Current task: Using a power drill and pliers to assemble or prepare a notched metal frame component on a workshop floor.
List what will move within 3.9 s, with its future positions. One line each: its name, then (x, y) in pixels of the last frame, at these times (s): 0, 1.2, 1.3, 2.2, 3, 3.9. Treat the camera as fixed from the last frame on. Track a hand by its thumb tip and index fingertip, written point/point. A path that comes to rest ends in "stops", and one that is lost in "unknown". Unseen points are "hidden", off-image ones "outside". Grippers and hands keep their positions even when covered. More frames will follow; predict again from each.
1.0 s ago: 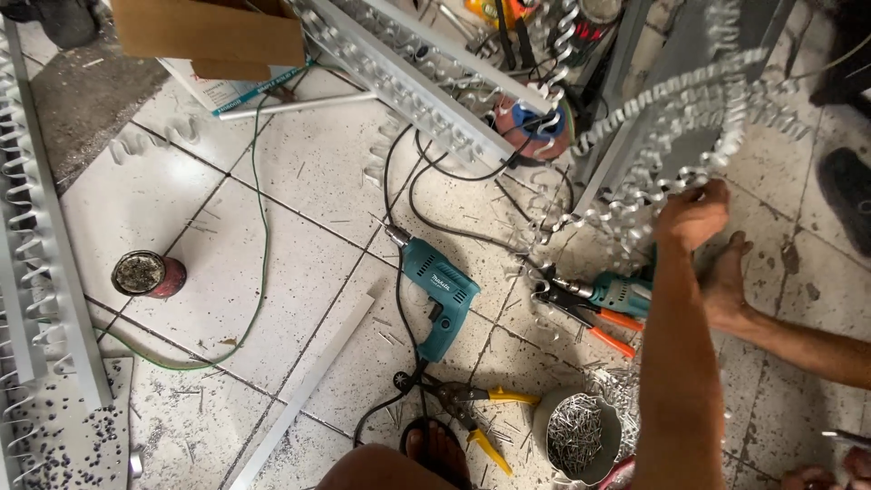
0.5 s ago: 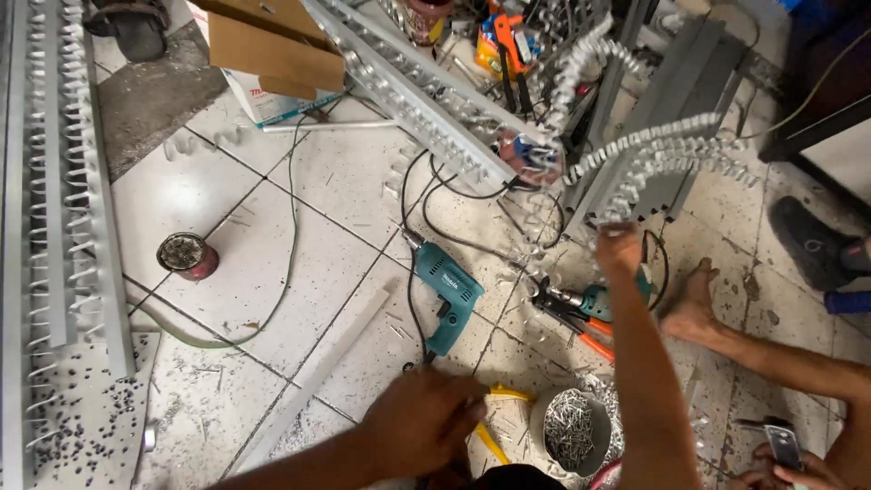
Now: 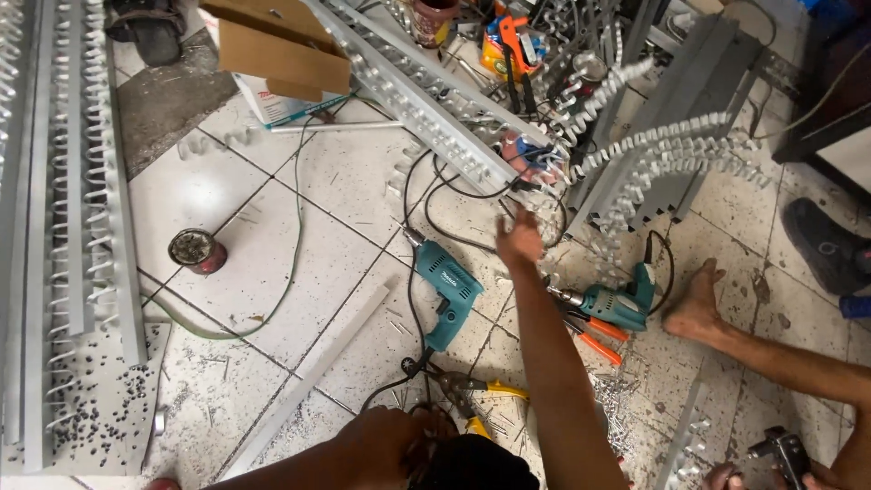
long wavy silver metal strip: (561, 143) (588, 161) (570, 156) (672, 170) (526, 216) (479, 231)
left hand: (429, 458)/(435, 436) (450, 440)/(444, 428) (442, 448)/(440, 432) (428, 451)/(441, 422) (451, 345)/(430, 325) (430, 339)/(447, 333)
right hand: (499, 213)/(516, 199) (605, 201)/(603, 194) (583, 220)/(589, 214) (668, 216)/(680, 218) (462, 341)/(463, 323) (458, 327)/(478, 312)

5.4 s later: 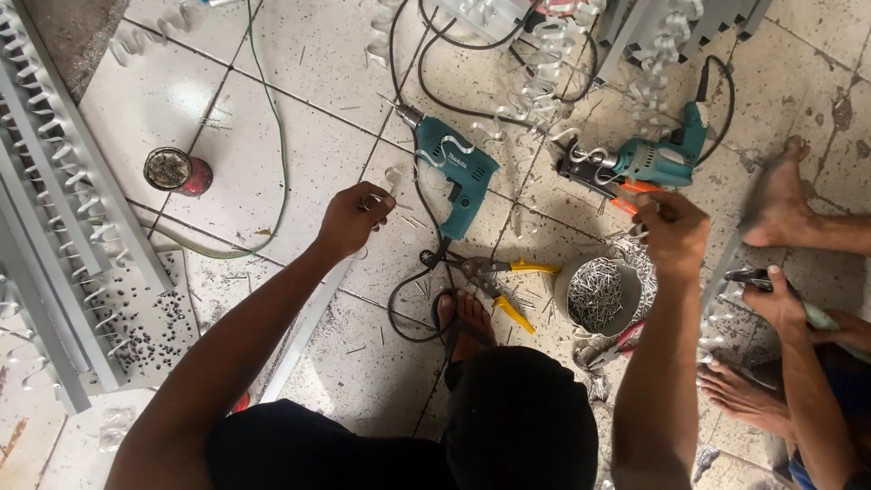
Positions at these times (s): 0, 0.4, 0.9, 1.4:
long wavy silver metal strip: (531, 125) (643, 113) (716, 151) (569, 27)
left hand: (392, 201)/(389, 200) (376, 192)/(372, 192) (396, 202)/(391, 195) (406, 213)/(399, 195)
right hand: (644, 197)/(642, 196) (706, 181)/(705, 183) (781, 97)/(742, 94) (687, 69)/(701, 73)

